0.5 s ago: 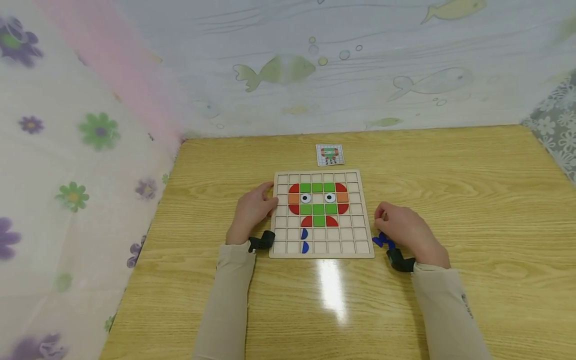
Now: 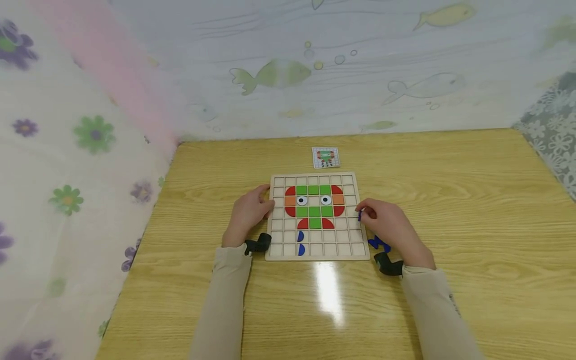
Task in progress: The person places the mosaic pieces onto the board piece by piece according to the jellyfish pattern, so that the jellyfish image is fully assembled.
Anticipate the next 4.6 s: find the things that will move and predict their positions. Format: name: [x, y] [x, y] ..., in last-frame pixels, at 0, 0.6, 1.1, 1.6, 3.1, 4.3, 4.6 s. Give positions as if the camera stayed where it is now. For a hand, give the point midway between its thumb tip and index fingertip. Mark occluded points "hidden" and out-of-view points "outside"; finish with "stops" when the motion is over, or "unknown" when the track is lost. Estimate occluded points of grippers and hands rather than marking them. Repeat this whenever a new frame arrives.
blue semicircle mosaic piece: [360, 215] [323, 232] [318, 236] stops
right hand: [357, 214] [319, 229] [313, 233] [313, 236] [340, 224] [373, 233] [371, 233]

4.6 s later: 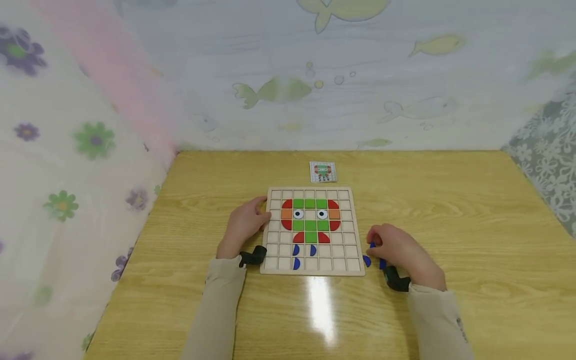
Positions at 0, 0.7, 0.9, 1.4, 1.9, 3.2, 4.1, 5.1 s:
blue semicircle mosaic piece: [372, 245] [373, 240] [372, 236] [348, 239] [324, 255] [313, 262] stops
blue semicircle mosaic piece: [383, 264] [383, 264] [383, 264] [383, 264] [383, 264] [383, 264] [383, 264] [373, 247]
right hand: [366, 247] [369, 241] [366, 237] [344, 235] [320, 250] [330, 243] [372, 250] [367, 243]

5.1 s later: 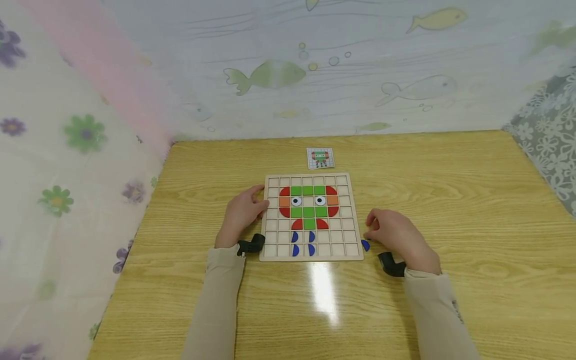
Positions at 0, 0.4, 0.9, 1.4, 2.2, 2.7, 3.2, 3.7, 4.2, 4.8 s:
blue semicircle mosaic piece: [370, 234] [367, 229] [363, 221] [339, 220] [323, 238] stops
right hand: [365, 230] [365, 229] [357, 222] [333, 224] [318, 233] [317, 233] [317, 236] [332, 229] [356, 234] [364, 239]

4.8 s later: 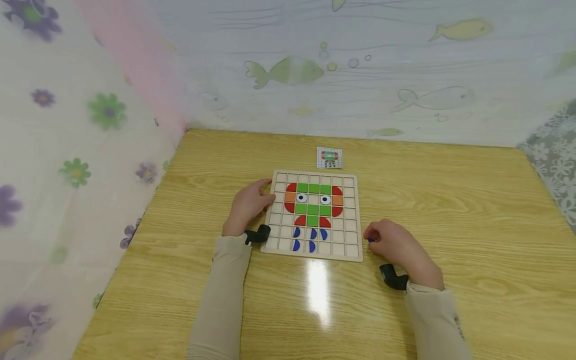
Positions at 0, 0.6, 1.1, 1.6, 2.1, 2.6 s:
blue semicircle mosaic piece: [371, 240] [366, 238] [370, 235] [342, 233] [327, 242] [325, 243]
right hand: [366, 241] [362, 239] [365, 235] [336, 237] [323, 245] [321, 246]

